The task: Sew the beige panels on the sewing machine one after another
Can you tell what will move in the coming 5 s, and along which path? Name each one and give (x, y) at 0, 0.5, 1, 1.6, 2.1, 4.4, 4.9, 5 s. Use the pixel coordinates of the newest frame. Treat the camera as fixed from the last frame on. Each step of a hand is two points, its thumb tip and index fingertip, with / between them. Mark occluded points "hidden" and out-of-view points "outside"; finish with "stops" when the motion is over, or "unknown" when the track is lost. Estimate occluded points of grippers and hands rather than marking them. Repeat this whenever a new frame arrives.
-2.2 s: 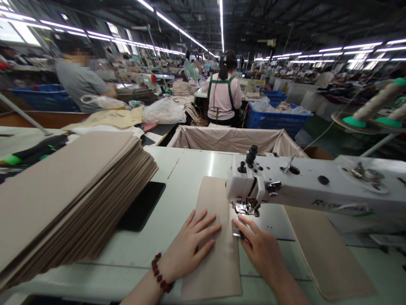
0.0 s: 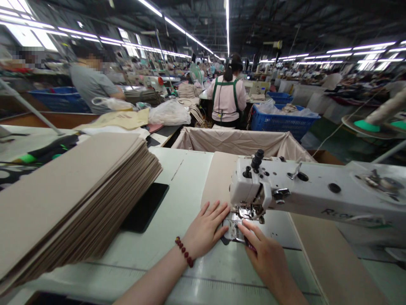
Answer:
beige fabric panel: (219, 184) (219, 184) (219, 183) (186, 275) (198, 279) (73, 179) stops
beige fabric panel: (329, 256) (329, 256) (329, 256) (329, 256) (329, 256) hidden (323, 267) (311, 292)
small thread snips: (250, 245) (250, 246) (251, 246) (277, 279) outside hidden hidden hidden
left hand: (228, 228)/(233, 208) (226, 225)/(233, 210) (228, 227)/(227, 204) (178, 282)/(198, 259) outside (36, 170)/(23, 159) unknown
right hand: (253, 245)/(239, 226) (254, 245)/(239, 226) (253, 244)/(240, 227) (273, 278)/(262, 261) outside unknown

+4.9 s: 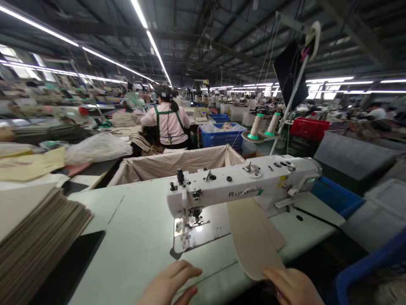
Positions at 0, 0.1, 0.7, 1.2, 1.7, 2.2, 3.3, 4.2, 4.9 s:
beige fabric panel: (251, 237) (244, 259) (160, 302) (169, 290) (169, 290) (171, 282) (169, 246) (167, 217) (167, 205)
small thread snips: hidden hidden (184, 248) (197, 250) stops
right hand: (274, 288)/(258, 277) (263, 304)/(252, 299) (192, 251)/(178, 236) (203, 249)/(190, 235) stops

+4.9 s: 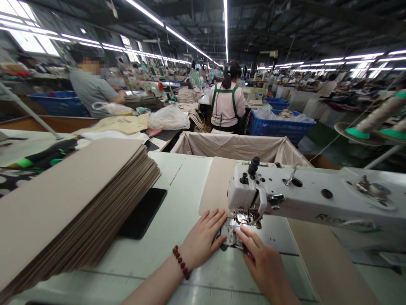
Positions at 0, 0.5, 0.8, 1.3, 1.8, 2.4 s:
beige fabric panel: (217, 186) (217, 186) (217, 186) (210, 202) (193, 274) (196, 283)
small thread snips: (246, 251) (246, 252) (247, 251) (248, 250) outside outside
left hand: (225, 237)/(229, 215) (226, 237)/(230, 214) (226, 237)/(230, 215) (218, 225)/(218, 211) (180, 282)/(199, 257) outside
right hand: (252, 250)/(237, 232) (252, 253)/(238, 232) (251, 253)/(238, 232) (250, 252)/(240, 230) outside/(272, 286) outside

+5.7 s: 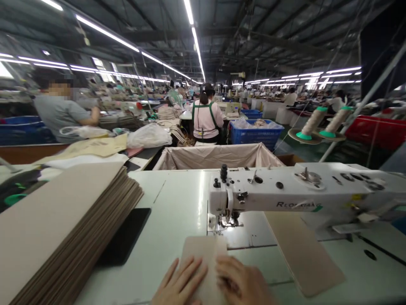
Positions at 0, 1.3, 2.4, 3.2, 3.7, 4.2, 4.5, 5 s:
beige fabric panel: (203, 275) hidden (201, 245) (200, 217) (200, 204) (200, 195) stops
small thread snips: (230, 285) (230, 251) stops
right hand: (222, 287)/(213, 271) (236, 251)/(221, 233) (237, 253)/(222, 235) stops

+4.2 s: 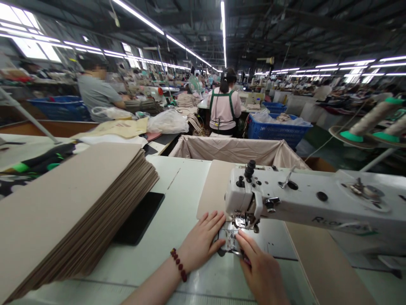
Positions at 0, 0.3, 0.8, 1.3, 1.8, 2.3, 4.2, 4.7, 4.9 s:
beige fabric panel: (216, 189) (216, 189) (216, 189) (214, 194) (189, 269) (193, 286) (67, 200) (71, 189) (71, 189)
beige fabric panel: (322, 261) (322, 261) (322, 261) (322, 261) (322, 261) (322, 261) hidden hidden outside
small thread snips: (244, 257) (244, 256) (245, 256) (245, 256) outside outside hidden hidden hidden
left hand: (225, 241)/(229, 217) (226, 241)/(229, 217) (225, 240)/(229, 219) (224, 234)/(223, 215) (175, 286)/(193, 261) outside (87, 218)/(88, 175) (181, 296)/(194, 244) outside/(272, 301)
right hand: (250, 258)/(237, 236) (250, 256)/(236, 236) (250, 257)/(237, 236) (248, 258)/(237, 237) outside/(264, 294) outside unknown

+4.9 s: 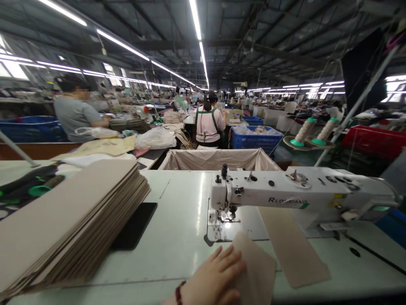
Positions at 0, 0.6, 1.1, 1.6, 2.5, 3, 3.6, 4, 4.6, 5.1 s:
beige fabric panel: (252, 275) (199, 272) (203, 262) (203, 261) (202, 243) (203, 225) (203, 206) (202, 199) (204, 195) (204, 194)
left hand: (232, 296)/(244, 261) (195, 268)/(209, 245) (202, 250)/(211, 229) (201, 249)/(210, 230) (202, 250)/(211, 235) (202, 250)/(211, 235) (204, 253)/(212, 233) (209, 241)/(214, 221) (211, 233)/(214, 214) (212, 234)/(213, 214)

